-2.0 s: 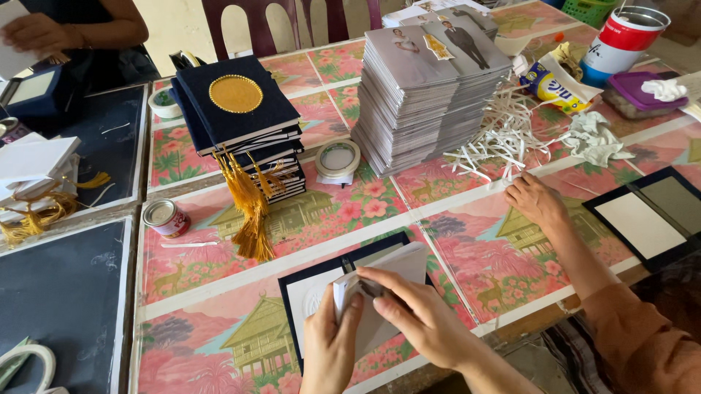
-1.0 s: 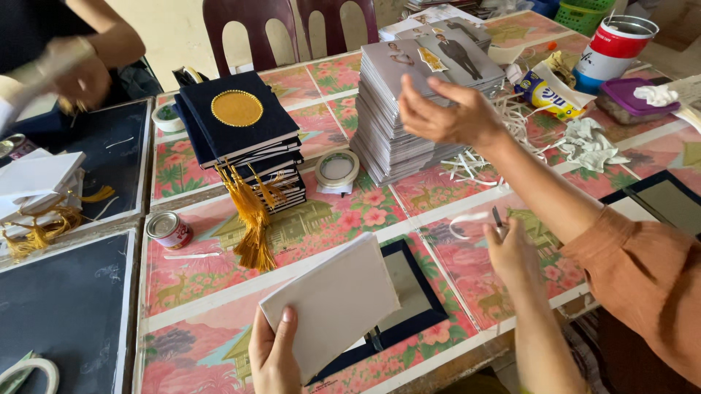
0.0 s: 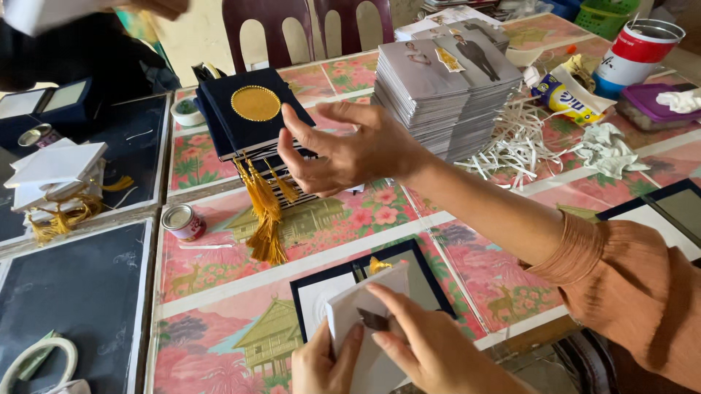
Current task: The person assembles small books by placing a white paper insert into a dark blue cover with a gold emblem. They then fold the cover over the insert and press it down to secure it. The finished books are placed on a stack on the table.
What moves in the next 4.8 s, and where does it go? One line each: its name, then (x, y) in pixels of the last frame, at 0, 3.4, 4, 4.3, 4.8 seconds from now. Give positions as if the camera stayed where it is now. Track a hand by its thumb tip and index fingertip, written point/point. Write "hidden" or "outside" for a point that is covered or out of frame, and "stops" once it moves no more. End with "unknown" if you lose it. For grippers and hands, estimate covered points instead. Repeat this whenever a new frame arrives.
white paper book insert with gold tassel: (369, 326) (352, 313) (364, 316) (272, 286) (306, 281)
white-handled knife: (381, 325) (406, 287) (407, 289) (448, 336) (480, 242)
left hand: (357, 336)/(357, 340) (376, 327)/(335, 322) (378, 334)/(349, 332) (300, 305)/(276, 292) (308, 302)/(298, 282)
right hand: (381, 341)/(375, 290) (398, 260)/(378, 243) (402, 266)/(383, 245) (442, 322)/(408, 316) (470, 255)/(473, 240)

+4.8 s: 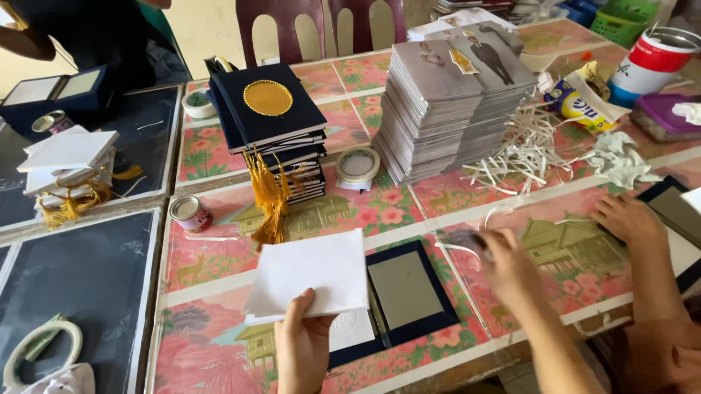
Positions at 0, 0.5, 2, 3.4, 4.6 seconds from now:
white paper book insert with gold tassel: (310, 277) (366, 307) (379, 314) (198, 296) (369, 295)
white-handled knife: (485, 246) (429, 277) (419, 283) (527, 304) (454, 263)
white tape backing strip: hidden hidden (392, 263) (498, 289) hidden
left hand: (311, 298)/(301, 277) (381, 380)/(377, 389) (368, 308)/(371, 300) (177, 323)/(171, 313) (340, 352)/(323, 311)
right hand: (474, 259)/(478, 244) (405, 288)/(403, 273) (417, 288)/(392, 265) (542, 273)/(530, 288) (427, 278)/(428, 265)

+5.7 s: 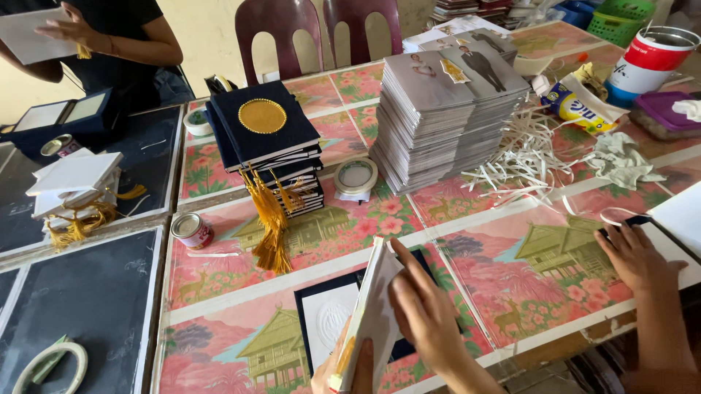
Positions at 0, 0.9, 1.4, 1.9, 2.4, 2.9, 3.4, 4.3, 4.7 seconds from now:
white paper book insert with gold tassel: (369, 317) (282, 295) (339, 303) (318, 281) (275, 285) (260, 293) (275, 280) hidden hidden
white-handled knife: hidden (372, 311) (366, 335) (390, 329) (483, 254) (503, 251) (530, 266) stops
left hand: (366, 351)/(357, 322) (298, 321)/(281, 316) (348, 322)/(334, 304) (320, 311)/(317, 302) (270, 312)/(258, 312) (243, 319)/(247, 315) (257, 309)/(269, 296) unknown
right hand: (397, 286)/(389, 247) (388, 326)/(372, 295) (358, 309)/(349, 284) (379, 291)/(364, 285) (471, 263)/(483, 239) (498, 266)/(501, 247) (376, 294)/(368, 294) (357, 223)/(340, 217) (426, 259)/(402, 223)

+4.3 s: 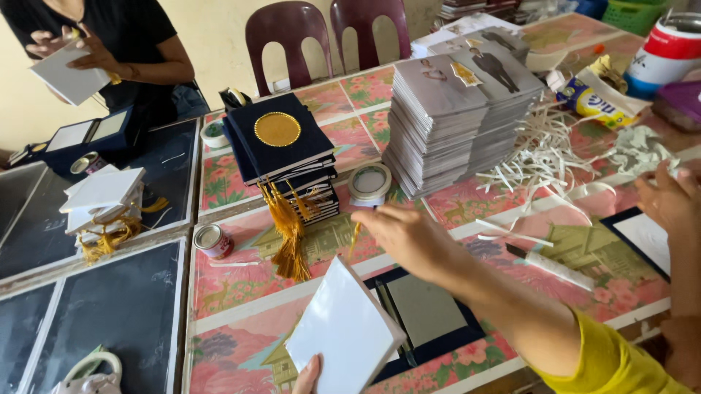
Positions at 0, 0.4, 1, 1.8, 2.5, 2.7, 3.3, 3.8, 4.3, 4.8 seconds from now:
white paper book insert with gold tassel: hidden hidden (390, 333) (388, 319) (433, 363) (440, 360) (429, 340) (426, 318) (516, 325) (436, 317)
right hand: (372, 231)/(354, 226) (442, 264)/(416, 229) (436, 366)/(424, 342) (420, 322)/(428, 316) (461, 382)/(433, 308) (458, 382)/(449, 356) (457, 361)/(441, 320) (448, 354)/(444, 338) (544, 353)/(542, 309) (446, 327)/(467, 321)

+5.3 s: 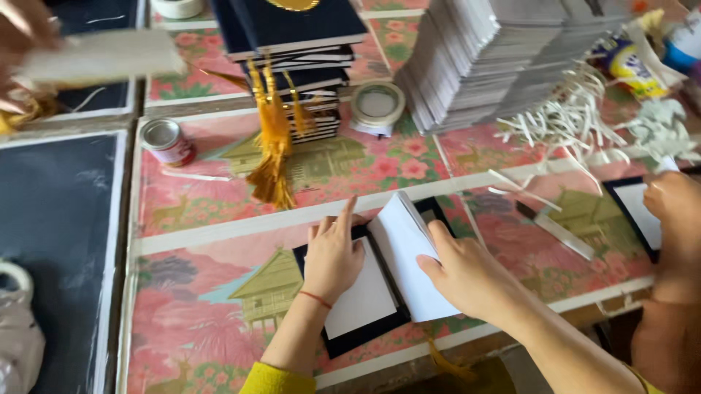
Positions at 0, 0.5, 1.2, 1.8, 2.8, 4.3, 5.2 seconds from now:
white paper book insert with gold tassel: (413, 257) (410, 258) (408, 257) (405, 257) (406, 257) (410, 256) (388, 270)
left hand: (360, 253)/(355, 201) (363, 253)/(363, 207) (362, 251)/(363, 211) (358, 240)/(359, 209) (370, 230)/(354, 206) (389, 247)/(388, 249) (356, 297)/(319, 262)
right hand: (425, 269)/(438, 262) (420, 263)/(430, 258) (421, 265)/(429, 260) (419, 265)/(427, 259) (422, 264)/(434, 261) (408, 260)/(402, 223) (429, 263)/(425, 251)

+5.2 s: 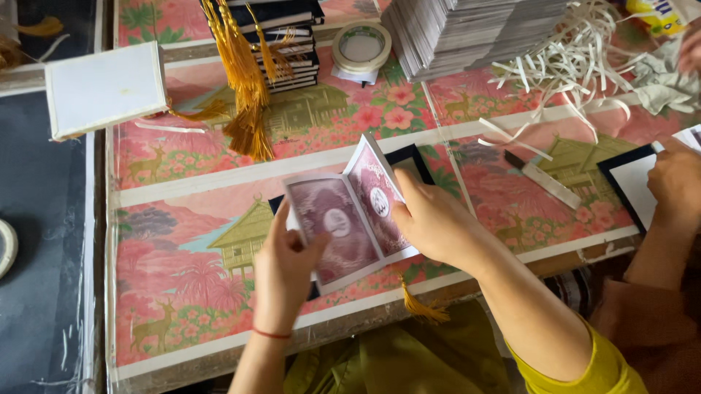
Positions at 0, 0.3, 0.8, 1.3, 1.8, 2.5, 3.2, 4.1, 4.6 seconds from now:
white paper book insert with gold tassel: (359, 219) (358, 219) (359, 218) (357, 220) (357, 221) (354, 221) (353, 222) (360, 211) (372, 204)
left hand: (326, 245)/(291, 212) (321, 244)/(307, 249) (318, 246)/(298, 252) (314, 248)/(296, 255) (313, 249)/(296, 257) (318, 253)/(267, 245) (307, 255)/(314, 225) (344, 191)/(348, 150) (363, 187)/(360, 166)
right hand: (399, 212)/(397, 200) (402, 210)/(402, 196) (400, 214)/(389, 172) (393, 222)/(380, 196) (396, 219)/(384, 200) (396, 221)/(384, 201) (394, 224)/(381, 204) (352, 214)/(385, 211) (426, 209)/(434, 186)

